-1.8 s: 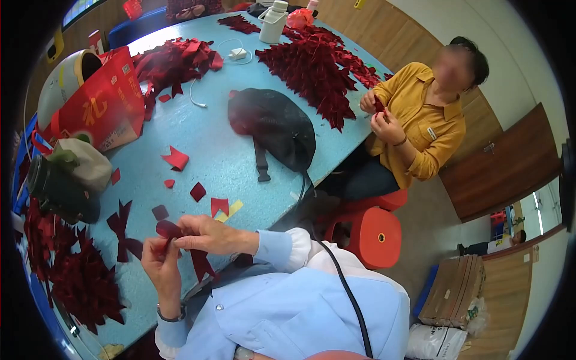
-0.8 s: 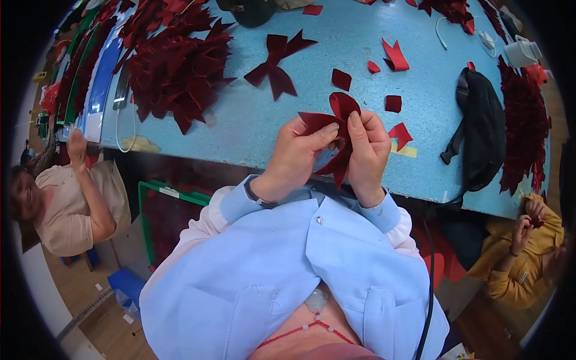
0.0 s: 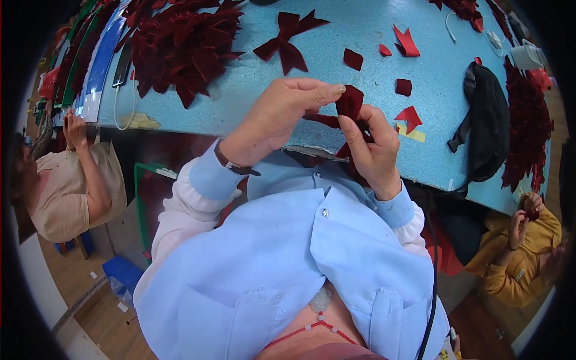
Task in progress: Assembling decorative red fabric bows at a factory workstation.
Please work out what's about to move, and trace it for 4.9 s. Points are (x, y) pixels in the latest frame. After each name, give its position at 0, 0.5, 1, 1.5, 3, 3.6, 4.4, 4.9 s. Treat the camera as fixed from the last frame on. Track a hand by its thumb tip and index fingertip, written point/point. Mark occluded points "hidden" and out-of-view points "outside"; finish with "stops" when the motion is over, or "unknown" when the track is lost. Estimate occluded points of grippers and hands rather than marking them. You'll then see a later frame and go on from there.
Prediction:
dark red velvet ribbon bow: (347, 119) (348, 109) (337, 115) (329, 118) (322, 119) (309, 127) (312, 107) (314, 117)
left hand: (335, 89)/(342, 98) (317, 79)/(330, 77) (336, 97)/(338, 95) (334, 103)/(338, 96) (304, 118)/(307, 118) (295, 137)/(291, 116) (302, 98)/(306, 101) (313, 125)/(323, 112)
right hand: (344, 120)/(348, 111) (344, 118)/(348, 104) (333, 126)/(339, 110) (319, 128)/(324, 107) (334, 111)/(332, 109) (323, 120)/(318, 121) (331, 106)/(325, 100) (328, 119)/(324, 117)

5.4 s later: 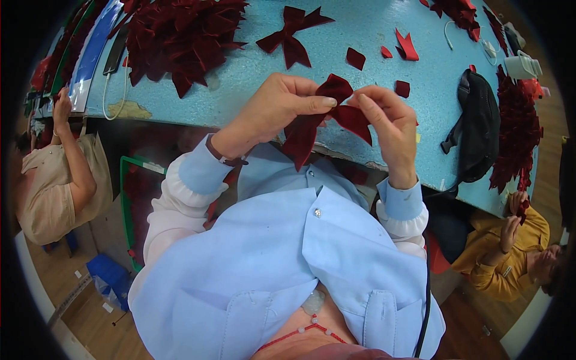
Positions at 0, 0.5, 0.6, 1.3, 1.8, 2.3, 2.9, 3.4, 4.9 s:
dark red velvet ribbon bow: (329, 108) (334, 130) (335, 126) (333, 113) (333, 104) (320, 95) (320, 81) (328, 78) (368, 97)
left hand: (333, 103)/(335, 102) (334, 136)/(328, 132) (334, 135)/(327, 132) (336, 119)/(325, 120) (329, 104)/(327, 101) (320, 94)/(319, 94) (325, 79)/(324, 81) (330, 77)/(333, 79) (370, 111)/(374, 99)
right hand: (361, 100)/(354, 96) (352, 100)/(346, 99) (352, 96)/(346, 100) (361, 84)/(353, 84) (356, 102)/(348, 101) (380, 96)/(370, 92) (329, 110)/(327, 104) (367, 91)/(359, 92) (378, 82)/(375, 65)

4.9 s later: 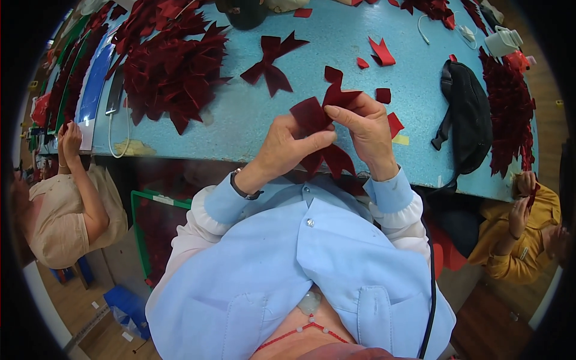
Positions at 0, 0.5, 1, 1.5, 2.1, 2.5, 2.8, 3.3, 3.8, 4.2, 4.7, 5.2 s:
dark red velvet ribbon bow: (326, 124) (312, 128) (304, 118) (315, 81) (340, 65) (338, 69) (338, 73) (332, 71) (318, 98) (338, 134) (333, 137) (327, 102)
left hand: (328, 137)/(332, 124) (314, 129)/(316, 123) (306, 112)/(305, 105) (318, 78)/(319, 72) (340, 62)/(334, 54) (340, 64)/(336, 59) (339, 69)/(336, 64) (333, 66)/(331, 63) (320, 89)/(322, 80) (345, 132)/(348, 127) (339, 136)/(334, 141) (333, 95)/(333, 99)
right hand: (332, 109)/(329, 94) (339, 100)/(338, 92) (327, 128)/(324, 124) (344, 94)/(343, 90) (354, 64)/(353, 60) (354, 63)/(353, 61) (354, 66)/(352, 65) (351, 63)/(348, 63) (377, 86)/(384, 75) (350, 117)/(347, 100) (346, 114)/(344, 113) (338, 134)/(338, 130)

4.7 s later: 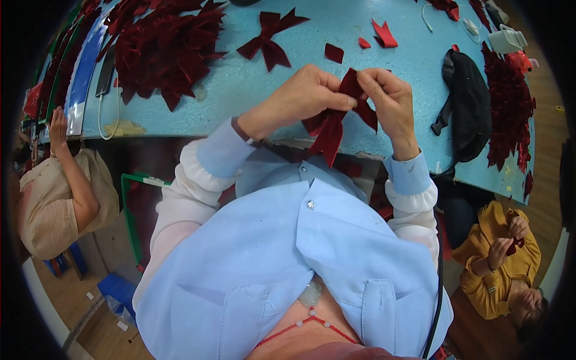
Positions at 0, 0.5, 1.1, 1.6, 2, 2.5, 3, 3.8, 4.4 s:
dark red velvet ribbon bow: (344, 104) (339, 65) (349, 78) (389, 14) (397, 62) (354, 77) (364, 64) (370, 69) (371, 78)
left hand: (350, 103)/(344, 109) (348, 57)/(347, 62) (356, 77)/(358, 69) (370, 26)/(369, 16) (368, 58)/(367, 20) (368, 83)/(368, 88) (375, 61)/(378, 71) (381, 66)/(384, 74) (375, 68)/(379, 79)
right hand: (359, 80)/(356, 80) (350, 101)/(350, 97) (375, 79)/(371, 81) (423, 50)/(419, 43) (422, 83)/(415, 69) (389, 63)/(379, 60) (396, 72)/(389, 60) (404, 78)/(400, 68) (397, 78)/(399, 69)

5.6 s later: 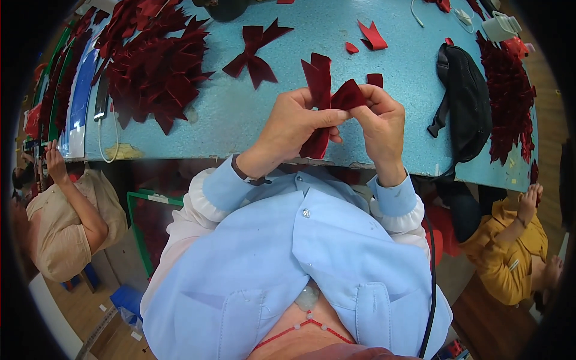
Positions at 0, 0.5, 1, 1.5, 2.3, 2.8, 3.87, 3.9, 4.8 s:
dark red velvet ribbon bow: (327, 107) (326, 103) (323, 100) (329, 96) (322, 101) (323, 108) (330, 126) (330, 126) (299, 93)
left hand: (344, 111)/(343, 107) (333, 102)/(336, 102) (330, 96)/(333, 98) (335, 90)/(340, 95) (328, 96)/(331, 103) (329, 102)/(331, 108) (330, 130)/(329, 127) (330, 130)/(329, 128) (303, 86)/(303, 84)
right hand: (351, 106)/(347, 91) (351, 103)/(348, 87) (347, 98)/(345, 88) (355, 93)/(352, 84) (360, 94)/(354, 89) (345, 96)/(339, 101) (336, 104)/(332, 98) (337, 103)/(333, 98) (322, 114)/(320, 111)

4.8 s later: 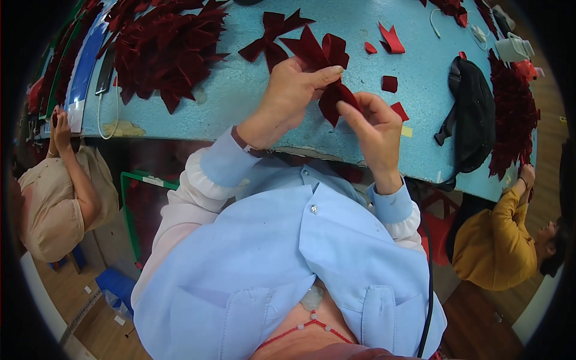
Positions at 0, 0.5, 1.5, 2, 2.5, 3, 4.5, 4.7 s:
dark red velvet ribbon bow: (331, 77) (336, 84) (337, 104) (333, 91) (337, 87) (339, 79) (341, 106) (344, 106)
left hand: (338, 70)/(336, 69) (344, 76)/(341, 78) (322, 107)/(320, 93) (314, 65)/(307, 47) (328, 62)/(324, 54) (330, 78)/(341, 67) (291, 121)/(290, 116) (287, 99)/(284, 95)
right hand: (353, 102)/(349, 99) (357, 94)/(353, 87) (344, 107)/(348, 92) (338, 102)/(338, 85) (346, 99)/(344, 81) (346, 98)/(342, 79) (347, 111)/(345, 94) (369, 110)/(372, 96)

